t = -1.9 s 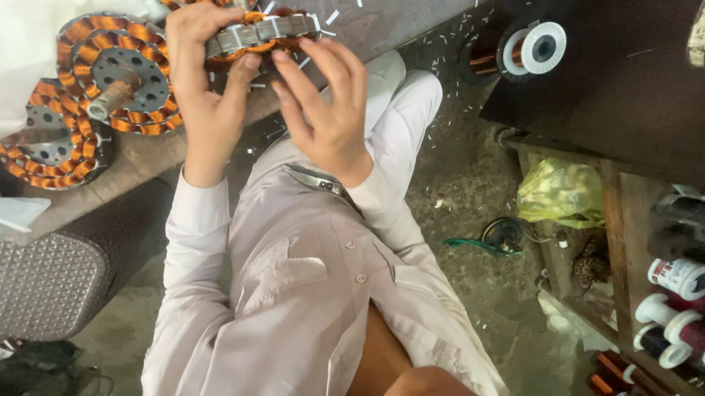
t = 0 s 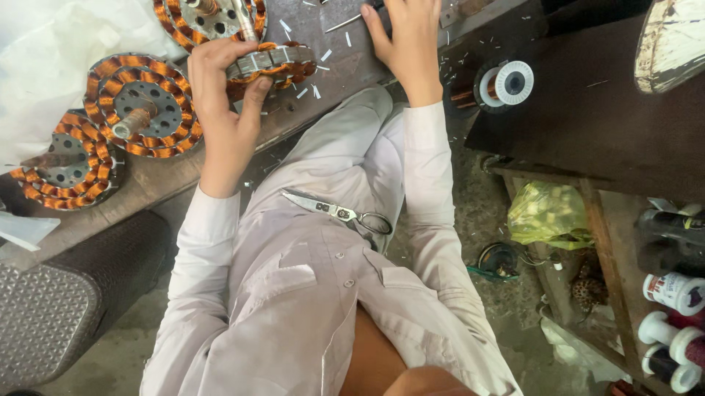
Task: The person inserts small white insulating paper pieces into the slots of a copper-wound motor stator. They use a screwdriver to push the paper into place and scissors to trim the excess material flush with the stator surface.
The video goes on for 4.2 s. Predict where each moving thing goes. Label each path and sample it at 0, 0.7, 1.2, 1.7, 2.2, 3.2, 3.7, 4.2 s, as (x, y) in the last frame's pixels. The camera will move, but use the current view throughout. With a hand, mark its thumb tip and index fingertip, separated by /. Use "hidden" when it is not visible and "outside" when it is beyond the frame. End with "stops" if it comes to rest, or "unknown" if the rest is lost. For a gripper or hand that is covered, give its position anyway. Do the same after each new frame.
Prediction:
copper-wound motor stator: (270, 64) (266, 66) (259, 65) (262, 66) (265, 69) (272, 67) (285, 79) (292, 109)
black-handled screwdriver: (361, 15) (354, 91) (295, 67) (293, 70) (311, 95) (299, 112) (456, 28) (401, 30)
left hand: (270, 77)/(249, 55) (269, 81)/(252, 53) (264, 77)/(248, 51) (266, 79)/(251, 53) (272, 82)/(261, 52) (273, 82)/(268, 48) (289, 99)/(271, 63) (291, 114)/(279, 99)
right hand: (368, 11)/outside (367, 97)/(378, 84) (316, 73)/(315, 64) (305, 78)/(316, 70) (321, 102)/(326, 95) (305, 120)/(304, 110) (456, 61)/(460, 28) (383, 36)/(379, 32)

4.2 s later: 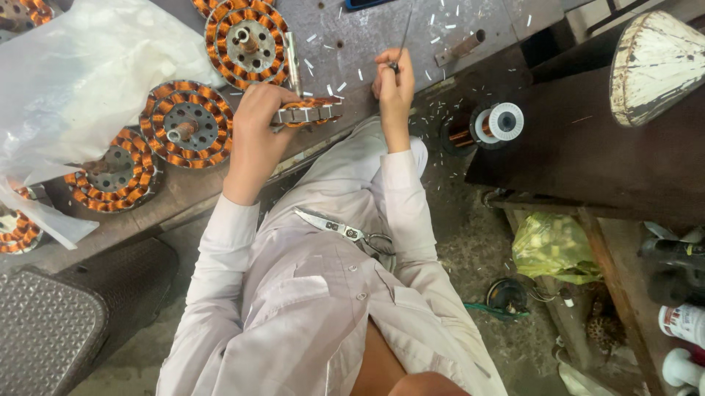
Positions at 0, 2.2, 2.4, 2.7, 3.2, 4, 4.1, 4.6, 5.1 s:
copper-wound motor stator: (304, 112) hidden hidden (265, 98) (311, 99) (318, 102) (320, 107) (323, 109) (315, 93)
black-handled screwdriver: (399, 57) (400, 51) (374, 74) (333, 168) (339, 140) (335, 110) (341, 106) (347, 104) (405, 127)
right hand: (383, 62)/(380, 58) (380, 63)/(379, 59) (359, 68)/(356, 65) (289, 160)/(318, 122) (321, 135)/(336, 113) (339, 121)/(338, 97) (338, 120)/(337, 97) (341, 112)/(333, 81) (396, 147)/(407, 118)

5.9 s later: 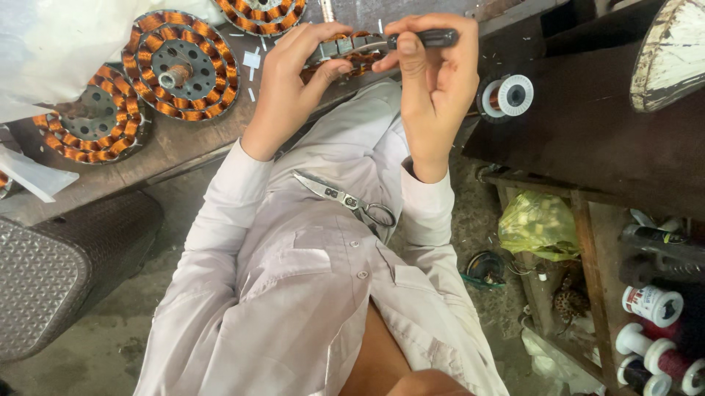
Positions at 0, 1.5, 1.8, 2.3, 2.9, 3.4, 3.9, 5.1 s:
copper-wound motor stator: (342, 51) (351, 48) (357, 41) (370, 31) (353, 28) (326, 53) stops
black-handled screwdriver: hidden hidden hidden (547, 48) (466, 7) (439, 28) stops
metal scissors: (348, 200) (348, 200) (348, 200) (348, 200) (348, 200) (351, 203) (363, 211) (312, 158)
small white insulating paper piece: hidden hidden hidden hidden hidden (273, 96) (276, 103) (271, 113)
left hand: (350, 65)/(343, 31) (350, 68)/(341, 35) (355, 61)/(345, 30) (365, 27)/outside (341, 8)/outside (298, 88)/(281, 48) (282, 116)/(275, 93) (274, 120)/(268, 109)
right hand: (405, 40)/(415, 32) (426, 62)/(438, 56) (420, 97)/(433, 93) (463, 80)/(467, 73) (433, 60)/(432, 18) (380, 234)/(379, 216) (380, 234)/(387, 223) (306, 180)/(328, 182)

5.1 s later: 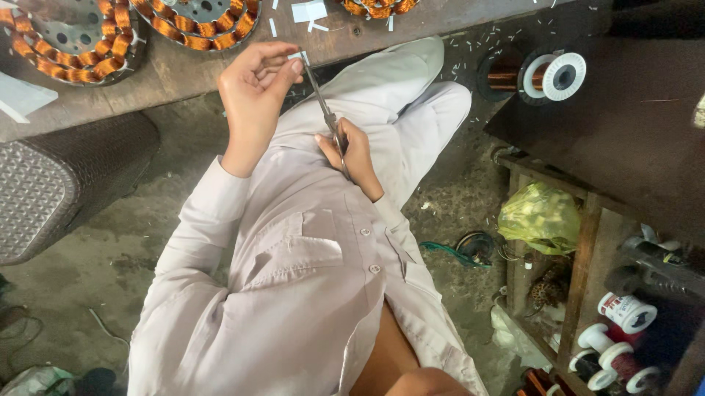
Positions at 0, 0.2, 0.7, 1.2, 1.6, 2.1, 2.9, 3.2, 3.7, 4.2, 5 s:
copper-wound motor stator: (378, 4) (378, 4) (378, 4) (378, 4) (378, 4) (378, 4) (378, 4) (378, 4) outside outside outside
metal scissors: (328, 114) (328, 112) (328, 115) (329, 114) (329, 111) (351, 171) (351, 162) stops
small white insulating paper piece: (296, 56) (298, 58) (299, 58) (302, 60) (301, 57) (314, 64) (395, 87) (407, 88) (407, 90) (462, 5) outside
left hand: (298, 65)/(293, 49) (299, 64)/(295, 50) (300, 63)/(295, 49) (301, 65)/(297, 54) (299, 63)/(296, 49) (313, 70)/(311, 54) (375, 58)/(377, 32) outside outside outside outside
right hand: (318, 138)/(342, 145) (322, 129)/(340, 138) (317, 136)/(340, 137) (322, 126)/(343, 134) (321, 129)/(344, 136) (375, 203)/(377, 179) (400, 93)/(407, 90) (412, 93)/(420, 86) (407, 95)/(417, 82) (463, 22)/(473, 16) (456, 24)/(455, 11)

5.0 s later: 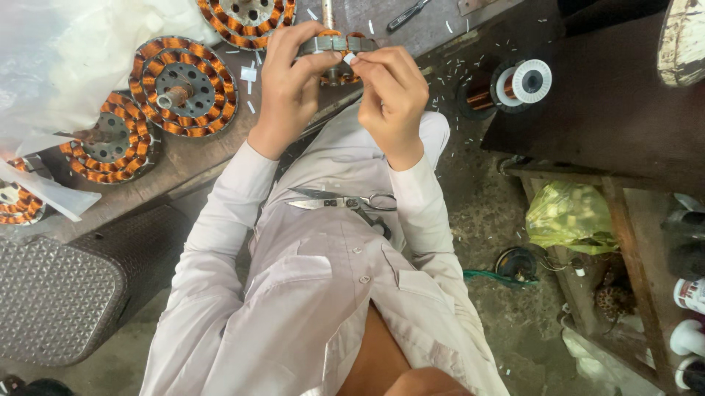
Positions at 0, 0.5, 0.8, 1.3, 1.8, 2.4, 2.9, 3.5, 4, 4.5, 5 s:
copper-wound motor stator: (334, 49) (337, 46) (337, 50) (337, 61) (336, 56) (341, 55) (358, 55) (380, 57) (373, 61) (363, 99) (337, 94)
left hand: (321, 69)/(333, 53) (323, 67)/(336, 49) (338, 66)/(332, 40) (340, 68)/(338, 39) (345, 67)/(339, 37) (350, 65)/(347, 36) (352, 63)/(355, 33) (355, 65)/(361, 40) (359, 75)/(350, 49) (351, 111)/(339, 84) (363, 123)/(341, 97)
right hand: (368, 72)/(358, 65) (370, 62)/(359, 56) (370, 57)/(365, 55) (365, 73)/(363, 71) (367, 72)/(359, 69) (359, 68)/(355, 63) (382, 73)/(368, 62) (374, 75)/(371, 66) (373, 78)/(372, 66) (341, 127)/(357, 71) (340, 138)/(360, 90)

